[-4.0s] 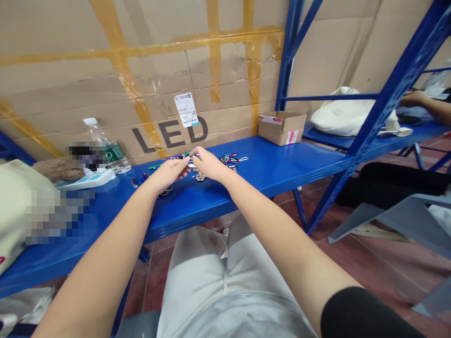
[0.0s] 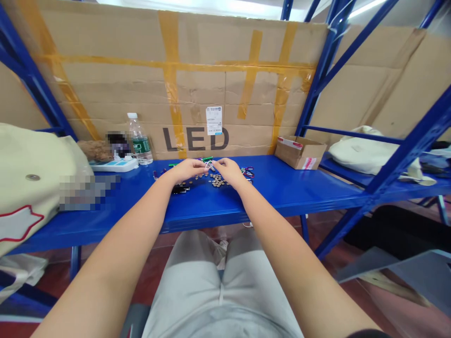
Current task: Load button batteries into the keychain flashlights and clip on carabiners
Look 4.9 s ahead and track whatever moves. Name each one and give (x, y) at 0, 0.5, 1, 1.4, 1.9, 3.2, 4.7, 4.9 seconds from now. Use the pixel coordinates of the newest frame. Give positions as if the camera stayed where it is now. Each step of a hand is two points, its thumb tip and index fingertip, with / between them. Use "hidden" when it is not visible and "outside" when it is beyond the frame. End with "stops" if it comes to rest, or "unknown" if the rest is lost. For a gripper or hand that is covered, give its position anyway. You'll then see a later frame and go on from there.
silver keychain flashlight: (214, 164) (219, 166) (218, 172) (217, 172) (219, 172) hidden (219, 165) (219, 165)
left hand: (210, 172)/(209, 174) (214, 173)/(211, 175) (210, 172)/(207, 174) (211, 171)/(209, 172) (212, 170)/(208, 170) (181, 167)/(182, 171) (207, 174)/(209, 171) (207, 174)/(209, 171)
right hand: (213, 161)/(215, 167) (214, 165)/(216, 171) (213, 168)/(218, 171) (214, 169)/(217, 170) (213, 168)/(219, 171) (216, 163)/(218, 162) (231, 180)/(231, 180) (231, 178)/(231, 179)

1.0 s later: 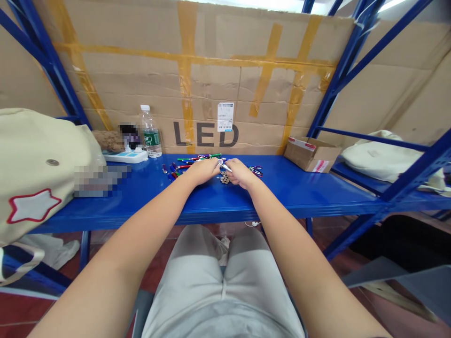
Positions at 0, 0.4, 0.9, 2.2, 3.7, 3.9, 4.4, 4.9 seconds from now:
left hand: (219, 167)/(215, 169) (220, 166)/(217, 168) (221, 165)/(217, 166) (190, 161)/(191, 165) (215, 170)/(217, 167) (215, 170)/(218, 167) (213, 167)/(216, 164) (210, 167)/(212, 164)
right hand: (222, 164)/(227, 167) (223, 164)/(226, 166) (223, 164)/(229, 167) (224, 159)/(226, 158) (239, 177)/(239, 177) (239, 175)/(239, 176) (224, 177)/(220, 177) (226, 181)/(224, 182)

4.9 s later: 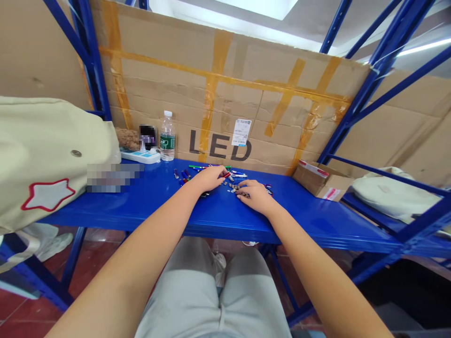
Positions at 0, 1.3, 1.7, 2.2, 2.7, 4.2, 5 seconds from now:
red keychain flashlight: (227, 175) (221, 174) (223, 175) (237, 259) (231, 251) (241, 252) (217, 167)
left hand: (224, 179)/(226, 176) (219, 177)/(223, 173) (223, 177)/(224, 180) (249, 254)/(246, 268) (229, 236)/(232, 230) (245, 230)/(253, 234) (221, 166)/(217, 172)
right hand: (238, 195)/(234, 195) (227, 202)/(227, 192) (227, 205)/(227, 195) (228, 208)/(226, 194) (231, 221)/(226, 204) (248, 194)/(246, 196) (226, 168)/(224, 170)

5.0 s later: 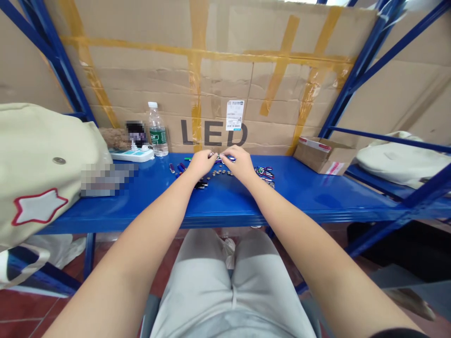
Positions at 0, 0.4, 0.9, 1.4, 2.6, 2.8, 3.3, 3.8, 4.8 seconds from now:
red keychain flashlight: (212, 156) (190, 149) (214, 163) stops
left hand: (216, 154)/(212, 162) (198, 146)/(192, 155) (221, 167)/(218, 172) (224, 168)/(222, 171) (229, 166)/(224, 171) (231, 168)/(225, 172) (228, 166)/(226, 173) (233, 165)/(225, 172) (223, 168)/(228, 170)
right hand: (221, 156)/(219, 158) (212, 173)/(210, 175) (222, 161)/(219, 161) (221, 162)/(218, 161) (223, 159)/(219, 160) (222, 159)/(218, 160) (220, 162)/(213, 160) (222, 158)/(216, 164) (226, 160)/(224, 162)

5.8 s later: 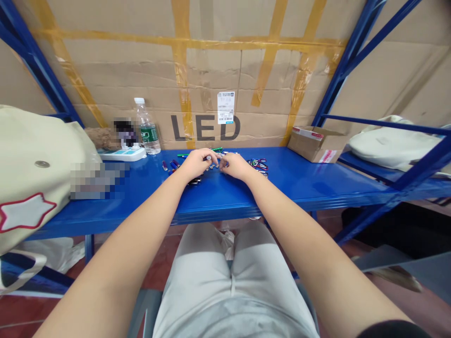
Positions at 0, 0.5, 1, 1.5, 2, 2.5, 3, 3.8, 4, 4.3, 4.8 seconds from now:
right hand: (225, 168)/(219, 170) (225, 166)/(221, 166) (222, 169)/(223, 168) (217, 152)/(216, 151) (215, 157)/(211, 153) (226, 168)/(226, 168) (214, 157)/(213, 156) (223, 162)/(222, 162) (223, 167)/(224, 168) (216, 157)/(214, 157) (210, 166)/(208, 167)

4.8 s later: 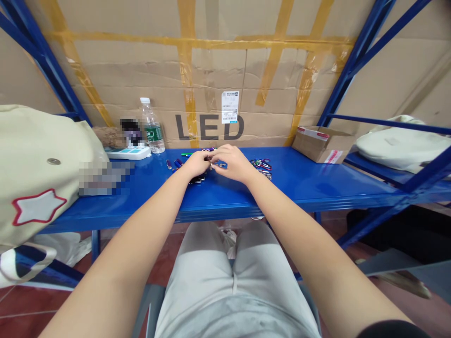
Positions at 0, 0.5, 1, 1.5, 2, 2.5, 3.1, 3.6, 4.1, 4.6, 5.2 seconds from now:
red keychain flashlight: (208, 159) (208, 159) (210, 160) (210, 160) (210, 159) (210, 158) (212, 158) (215, 160) (216, 159) (215, 161) (217, 163)
blue carabiner: hidden hidden hidden hidden hidden (257, 164) (235, 155) (221, 157) (221, 156) (221, 159) (225, 161)
left hand: (209, 165)/(218, 161) (209, 166)/(216, 164) (215, 163)/(220, 163) (215, 163)/(219, 164) (214, 162)/(219, 162) (218, 159)/(212, 165) (220, 160)/(213, 166) (223, 162)/(218, 166) (223, 162)/(217, 167) (221, 163)/(219, 168) (223, 166)/(217, 170)
right hand: (213, 165)/(211, 166) (213, 164)/(211, 164) (215, 159)/(211, 157) (217, 160)/(211, 156) (231, 150)/(228, 147) (252, 166)/(252, 165) (239, 156)/(238, 156) (220, 154)/(217, 156) (220, 155)/(218, 152) (221, 156)/(220, 162) (225, 161)/(227, 167)

